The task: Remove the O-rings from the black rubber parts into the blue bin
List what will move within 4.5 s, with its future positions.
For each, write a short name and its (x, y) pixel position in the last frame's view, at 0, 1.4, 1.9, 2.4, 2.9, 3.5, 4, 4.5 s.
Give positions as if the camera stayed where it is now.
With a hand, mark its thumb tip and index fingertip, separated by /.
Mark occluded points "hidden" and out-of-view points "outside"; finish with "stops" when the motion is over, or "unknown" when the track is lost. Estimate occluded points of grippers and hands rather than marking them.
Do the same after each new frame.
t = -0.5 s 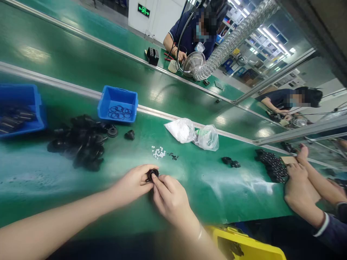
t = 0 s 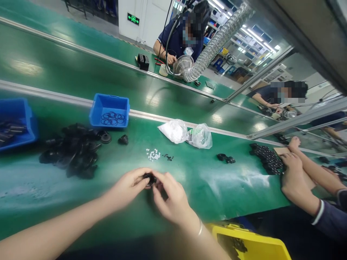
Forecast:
round black rubber part: (150, 179) (235, 163) (235, 163) (235, 163) (235, 163) hidden hidden hidden
round black rubber part: (123, 140) hidden (144, 166) (141, 169) (140, 179) (138, 178) (142, 179) (146, 180)
tiny white plastic insert: hidden hidden hidden (161, 158) (159, 169) (150, 175) (144, 180) hidden
left hand: (151, 179)/(157, 174) (127, 144)/(129, 141) (146, 171)/(147, 163) (144, 174)/(148, 161) (147, 167)/(147, 179) (144, 166)/(150, 173) (147, 187)/(152, 178) (145, 191)/(154, 178)
right hand: (157, 189)/(153, 172) (179, 163)/(177, 163) (162, 159)/(161, 160) (164, 158)/(162, 162) (161, 169)/(160, 173) (155, 177)/(154, 181) (149, 184)/(145, 183) (148, 189)/(143, 186)

